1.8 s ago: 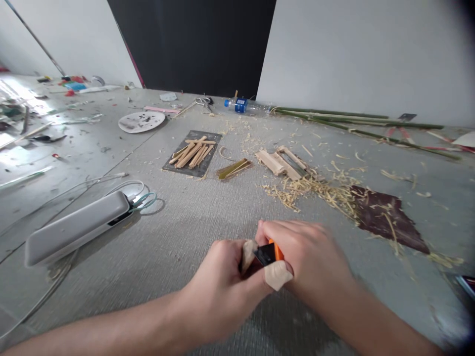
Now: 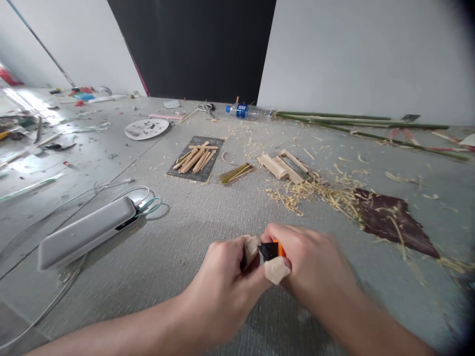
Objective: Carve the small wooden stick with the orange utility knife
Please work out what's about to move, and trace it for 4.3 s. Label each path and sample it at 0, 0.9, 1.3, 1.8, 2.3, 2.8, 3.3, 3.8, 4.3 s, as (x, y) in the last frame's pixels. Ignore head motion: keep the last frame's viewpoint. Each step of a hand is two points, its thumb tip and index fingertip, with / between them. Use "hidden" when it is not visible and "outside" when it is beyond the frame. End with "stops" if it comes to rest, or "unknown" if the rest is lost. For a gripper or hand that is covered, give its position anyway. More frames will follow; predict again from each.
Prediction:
orange utility knife: (278, 249) (284, 242) (279, 250) (278, 253) (286, 222) (288, 233) (293, 240) (302, 231) (305, 226)
small flat wooden stick: (247, 254) (245, 251) (244, 254) (246, 258) (270, 286) (242, 264) (242, 268) (248, 251) (258, 244)
left hand: (286, 267)/(246, 275) (289, 260)/(249, 275) (294, 272)/(247, 275) (294, 277)/(248, 279) (309, 288)/(260, 315) (271, 273)/(243, 278) (271, 264)/(256, 284) (258, 238)/(262, 257) (267, 239)/(267, 248)
right hand: (267, 250)/(273, 255) (266, 241)/(275, 244) (263, 250)/(271, 253) (258, 253)/(271, 257) (285, 225)/(285, 232) (268, 227)/(287, 243) (250, 236)/(251, 258) (264, 211)/(268, 234) (268, 221)/(266, 233)

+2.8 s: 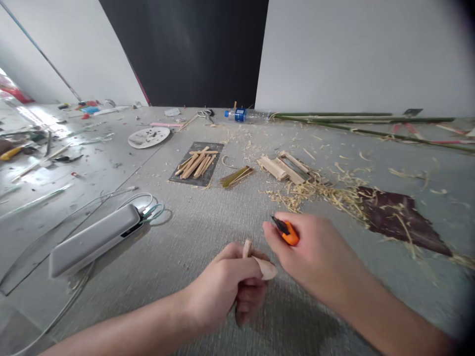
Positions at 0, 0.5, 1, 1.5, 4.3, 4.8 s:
orange utility knife: (289, 234) (292, 241) (302, 232) (305, 227) hidden hidden
small flat wooden stick: (244, 267) (244, 272) (249, 254) (259, 246) hidden hidden
left hand: (273, 276)/(245, 281) (272, 266)/(258, 287) (259, 240)/(264, 260) (268, 241)/(269, 250) (134, 225)/(198, 206) (144, 225)/(201, 205)
right hand: (269, 230)/(288, 245) (250, 239)/(252, 261) (263, 214)/(269, 237) (267, 223)/(267, 235) unknown

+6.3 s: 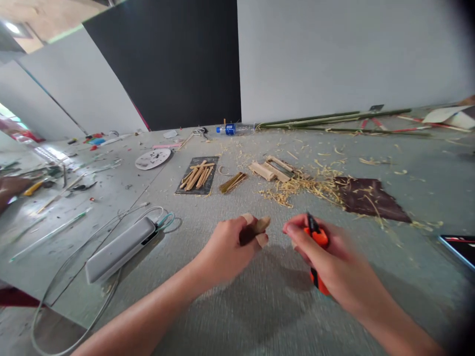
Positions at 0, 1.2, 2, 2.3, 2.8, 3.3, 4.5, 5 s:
orange utility knife: (318, 242) (296, 239) (275, 224) (277, 225) (277, 232) (274, 235) (274, 227) (273, 234)
small flat wooden stick: (253, 230) (239, 225) (237, 225) (239, 222) (239, 228) (239, 232) stops
left hand: (267, 241)/(255, 246) (253, 234)/(250, 228) (253, 233)/(247, 238) (252, 228)/(250, 236) (259, 235)/(244, 243) (263, 238)/(240, 245) (261, 231)/(235, 243) (262, 238)/(241, 247)
right hand: (287, 225)/(291, 241) (272, 234)/(294, 252) (264, 231)/(273, 232) (265, 232)/(282, 237) (261, 238)/(277, 241) (264, 240)/(272, 243) (264, 234)/(274, 235) (265, 242)/(273, 243)

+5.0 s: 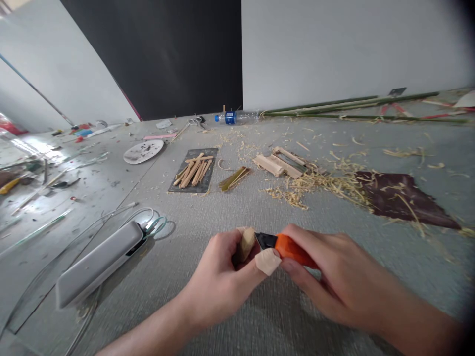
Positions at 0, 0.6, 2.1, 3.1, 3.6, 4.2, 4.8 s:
orange utility knife: (291, 250) (288, 237) (291, 262) (291, 263) (282, 249) (292, 246) (289, 258)
small flat wooden stick: (244, 247) (246, 249) (244, 255) (246, 258) (244, 245) (246, 254) (247, 257)
left hand: (277, 258)/(249, 268) (279, 255)/(244, 276) (287, 272)/(246, 275) (293, 278)/(250, 280) (277, 248)/(244, 273) (284, 265)/(246, 272) (283, 260)/(247, 278)
right hand: (281, 262)/(291, 261) (280, 243)/(294, 245) (280, 273)/(285, 265) (280, 275)/(289, 272) (278, 251)/(292, 246) (281, 257)/(289, 241) (282, 266)/(291, 261)

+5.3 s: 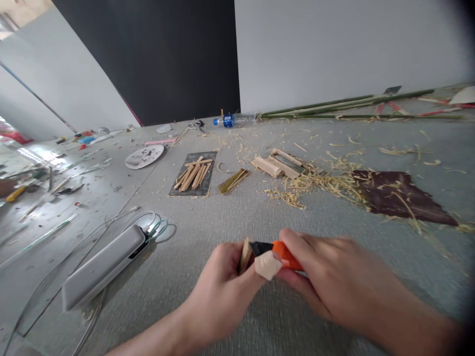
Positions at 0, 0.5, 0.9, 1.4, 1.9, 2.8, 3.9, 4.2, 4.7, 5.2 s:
orange utility knife: (284, 255) (289, 233) (286, 252) (287, 256) (298, 218) (290, 230) (289, 233) (289, 233) (284, 249) (284, 250)
small flat wooden stick: (245, 256) (247, 256) (244, 255) (245, 254) (248, 255) (247, 243) (248, 240) (248, 239) (246, 241) (242, 251)
left hand: (278, 257)/(246, 278) (285, 261)/(250, 275) (279, 256)/(244, 273) (277, 264)/(243, 274) (284, 259)/(247, 275) (261, 236)/(255, 270) (254, 236)/(255, 263) (257, 234)/(255, 257) (255, 236)/(250, 262) (265, 250)/(249, 268)
right hand: (274, 263)/(287, 258) (278, 240)/(293, 237) (279, 265)/(287, 254) (275, 266)/(284, 258) (289, 222)/(305, 229) (278, 237)/(296, 239) (276, 242)/(295, 243) (276, 243)/(294, 245) (273, 260)/(284, 254) (272, 260)/(284, 254)

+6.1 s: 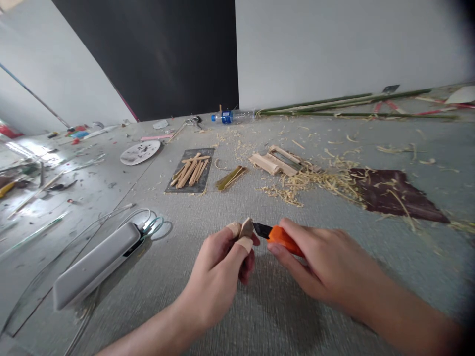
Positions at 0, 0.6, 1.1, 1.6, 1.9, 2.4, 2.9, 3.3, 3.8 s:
left hand: (252, 237)/(259, 249) (251, 236)/(258, 247) (251, 235)/(258, 247) (251, 234)/(258, 248) (251, 236)/(258, 250) (251, 236)/(258, 247) (245, 227)/(257, 248) (247, 228)/(248, 259) (253, 232)/(249, 251)

